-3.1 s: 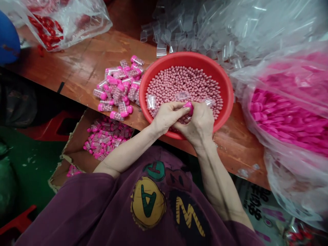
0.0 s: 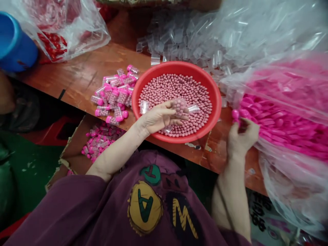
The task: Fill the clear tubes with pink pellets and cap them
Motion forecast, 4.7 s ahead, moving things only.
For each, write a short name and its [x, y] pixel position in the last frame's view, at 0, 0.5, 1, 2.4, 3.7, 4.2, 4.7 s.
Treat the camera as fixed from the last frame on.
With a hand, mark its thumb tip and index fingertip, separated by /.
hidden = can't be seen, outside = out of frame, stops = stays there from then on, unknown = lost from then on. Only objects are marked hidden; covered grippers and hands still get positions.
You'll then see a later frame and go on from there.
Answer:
clear plastic tube: [180, 106] [177, 111] [178, 117] [175, 112] [176, 116] [175, 115] [175, 112]
pink plastic cap: [236, 116] [227, 113] [213, 109] [181, 107] [184, 116] [182, 110] [182, 108]
left hand: [181, 110]/[184, 103] [179, 115]/[184, 105] [182, 114]/[187, 111] [182, 111]/[182, 110] [187, 116]/[184, 116] [184, 109]/[181, 113] [187, 112]/[186, 108]
right hand: [234, 121]/[238, 122] [207, 136]/[206, 132] [211, 120]/[215, 114] [183, 110]/[184, 109] [189, 101]/[182, 95] [167, 121]/[179, 104] [171, 119]/[181, 103]

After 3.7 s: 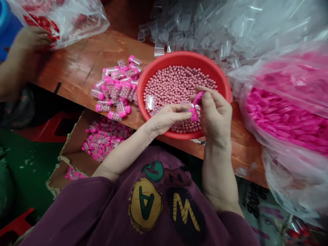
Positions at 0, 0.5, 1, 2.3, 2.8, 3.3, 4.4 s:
pink plastic cap: [194, 111] [192, 105] [191, 103] [188, 104] hidden hidden hidden
left hand: [198, 112]/[194, 111] [194, 104]/[191, 109] [198, 107]/[195, 103] [190, 105]/[193, 109] [139, 70]/[136, 62] [190, 106]/[193, 107] [205, 108]/[212, 102]
right hand: [203, 95]/[192, 89] [173, 117]/[188, 98] [177, 115]/[189, 98] [178, 114]/[187, 99] [196, 105]/[192, 101] [195, 101]/[189, 99] [245, 116]/[247, 109]

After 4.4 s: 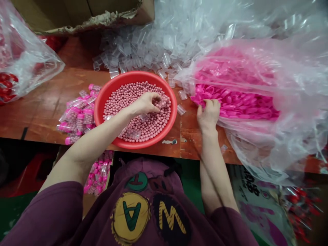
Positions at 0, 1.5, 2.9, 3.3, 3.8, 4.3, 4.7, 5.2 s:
clear plastic tube: [161, 103] [138, 119] [146, 114] [144, 116] [142, 115] [143, 115] [138, 119] [139, 118]
pink plastic cap: hidden hidden [160, 102] [142, 108] [141, 108] [142, 109] [141, 114] [142, 112]
small bunch of pink caps: [200, 101] [158, 116] stops
left hand: [158, 111]/[162, 105] [140, 118]/[142, 119] [147, 120]/[148, 110] [144, 116]/[148, 113] [144, 115]/[146, 111] [143, 115]/[146, 111] [144, 114]/[144, 113] [140, 111]/[143, 114]
right hand: [199, 107]/[199, 101] [139, 122]/[147, 119] [162, 107]/[162, 102] [144, 110]/[146, 107] [143, 112]/[144, 108] [145, 113]/[142, 111] [144, 113]/[141, 112] [136, 129]/[140, 107]

